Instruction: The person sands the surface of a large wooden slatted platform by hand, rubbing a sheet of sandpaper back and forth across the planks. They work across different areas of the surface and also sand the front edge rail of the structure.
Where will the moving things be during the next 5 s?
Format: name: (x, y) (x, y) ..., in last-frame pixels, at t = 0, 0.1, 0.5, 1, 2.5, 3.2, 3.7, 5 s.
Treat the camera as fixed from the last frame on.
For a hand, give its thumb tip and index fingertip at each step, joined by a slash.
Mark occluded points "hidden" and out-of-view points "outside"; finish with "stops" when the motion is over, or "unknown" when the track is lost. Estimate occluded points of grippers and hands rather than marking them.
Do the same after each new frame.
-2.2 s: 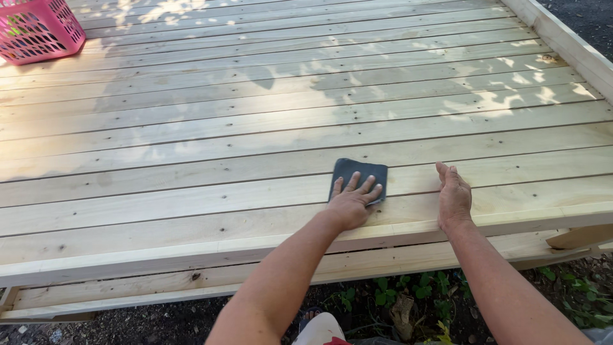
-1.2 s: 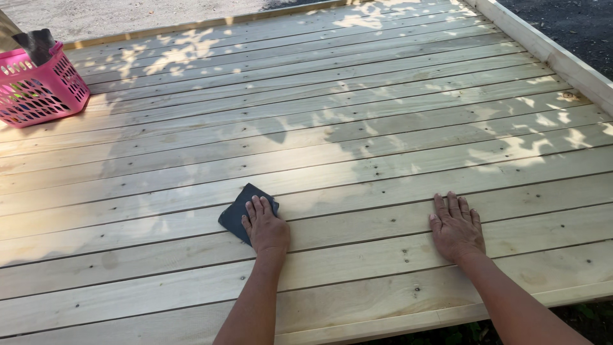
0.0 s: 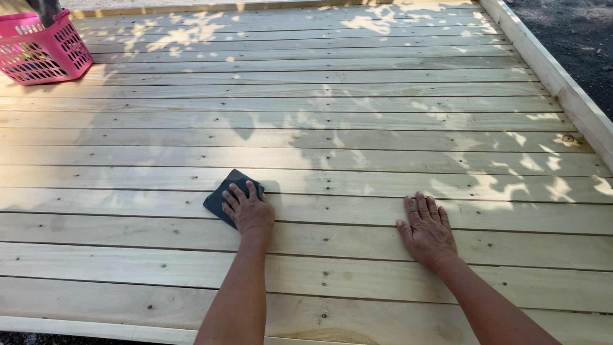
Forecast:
dark gray sandpaper sheet: (234, 197) (280, 190) (226, 185) (279, 169) (286, 147) (295, 145) (215, 148) (247, 144)
left hand: (262, 189)/(248, 175) (306, 195)/(294, 172) (255, 181)/(247, 164) (300, 180)/(298, 161) (311, 155)/(303, 139) (313, 155)/(310, 136) (240, 142)/(228, 132) (266, 144)/(263, 132)
right hand: (396, 216)/(406, 189) (392, 211)/(404, 184) (394, 209)/(406, 183) (390, 201)/(408, 177) (387, 203)/(403, 180) (382, 194)/(399, 172) stops

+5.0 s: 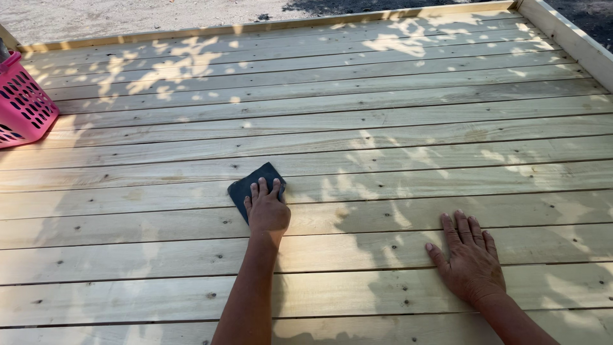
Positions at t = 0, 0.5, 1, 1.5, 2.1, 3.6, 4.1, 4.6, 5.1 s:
dark gray sandpaper sheet: (257, 192) (340, 159) (297, 174) (303, 185) (300, 207) (404, 212) (366, 199) (342, 197) (357, 198)
left hand: (280, 191)/(274, 174) (362, 178)/(357, 153) (325, 178)/(318, 160) (325, 206)/(323, 179) (330, 218)/(319, 194) (423, 234)/(411, 206) (373, 221)/(379, 215) (342, 222)/(353, 217) (357, 221)/(366, 217)
right hand: (430, 246)/(446, 212) (427, 249)/(445, 214) (431, 242)/(448, 215) (433, 232)/(452, 210) (476, 219)/(480, 200) (468, 218)/(458, 209) (466, 221)/(458, 212) (463, 227)/(458, 220) (481, 224)/(470, 216)

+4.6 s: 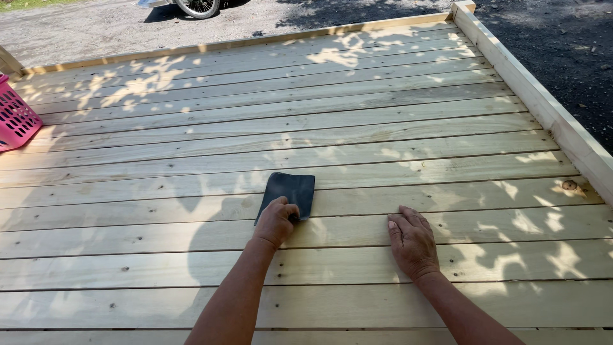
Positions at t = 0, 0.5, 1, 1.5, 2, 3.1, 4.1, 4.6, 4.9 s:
dark gray sandpaper sheet: (287, 196) (301, 197) (372, 194) (324, 196) (293, 199) (279, 200) (403, 194) (393, 194) (400, 194)
left hand: (287, 220)/(298, 215) (300, 219)/(309, 215) (376, 217)/(385, 214) (328, 217)/(340, 213) (298, 216)/(306, 214) (291, 218)/(295, 216) (416, 212)/(425, 210) (408, 213)/(416, 210) (416, 210)/(422, 209)
right hand: (392, 223)/(391, 217) (405, 220)/(401, 213) (401, 220)/(400, 215) (397, 222)/(398, 215) (401, 221)/(400, 212) (422, 219)/(427, 201) (484, 217)/(475, 209) (473, 220)/(460, 210) (517, 220)/(503, 211)

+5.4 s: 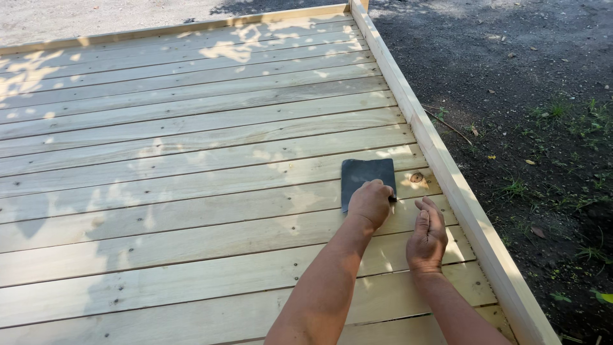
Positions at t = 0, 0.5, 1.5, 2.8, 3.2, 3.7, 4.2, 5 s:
dark gray sandpaper sheet: (368, 183) (374, 183) (362, 183) (257, 195) (271, 193) (282, 194) (277, 195) (261, 195)
left hand: (388, 203)/(389, 201) (395, 206)/(396, 201) (379, 200)/(385, 198) (271, 213)/(276, 210) (284, 212)/(288, 211) (291, 215)/(299, 213) (286, 214)/(295, 211) (272, 214)/(282, 211)
right hand: (425, 212)/(418, 203) (431, 217)/(438, 201) (416, 213)/(424, 196) (422, 206)/(427, 190) (328, 229)/(335, 212) (335, 228)/(344, 206) (341, 226)/(350, 205) (346, 225)/(354, 204)

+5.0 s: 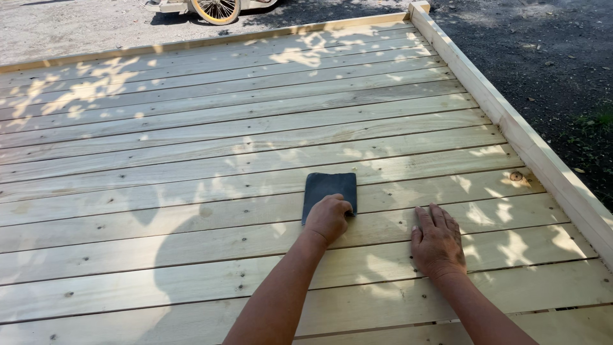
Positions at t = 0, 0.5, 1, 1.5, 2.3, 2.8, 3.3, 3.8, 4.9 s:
dark gray sandpaper sheet: (329, 196) (264, 203) (295, 199) (331, 196) (328, 197) (282, 202) (350, 195) (202, 223) (308, 222)
left hand: (341, 214)/(350, 211) (273, 223)/(281, 220) (303, 220)/(310, 218) (343, 215)/(352, 213) (342, 215)/(349, 215) (294, 221)/(298, 219) (361, 216)/(370, 213) (214, 245)/(217, 241) (319, 245)/(326, 242)

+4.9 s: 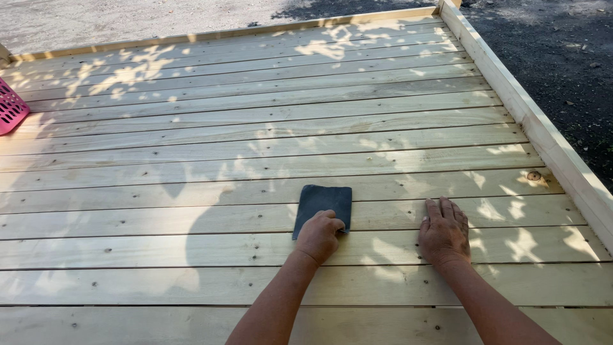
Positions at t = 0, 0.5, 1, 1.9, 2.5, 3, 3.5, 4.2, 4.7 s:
dark gray sandpaper sheet: (323, 210) (271, 211) (296, 210) (443, 206) (488, 205) (475, 203) (361, 206) (246, 211) (241, 210)
left hand: (332, 232)/(340, 231) (277, 230)/(287, 226) (307, 228)/(315, 224) (470, 223)/(470, 225) (515, 226)/(516, 227) (500, 223)/(504, 226) (372, 226)/(381, 224) (254, 230)/(264, 229) (248, 227)/(259, 226)
right hand: (426, 217)/(431, 197) (417, 215)/(423, 195) (485, 220)/(479, 208) (553, 235)/(547, 223) (563, 237)/(560, 220) (569, 231)/(566, 215) (487, 233)/(486, 220) (418, 234)/(422, 219) (421, 232)/(423, 217)

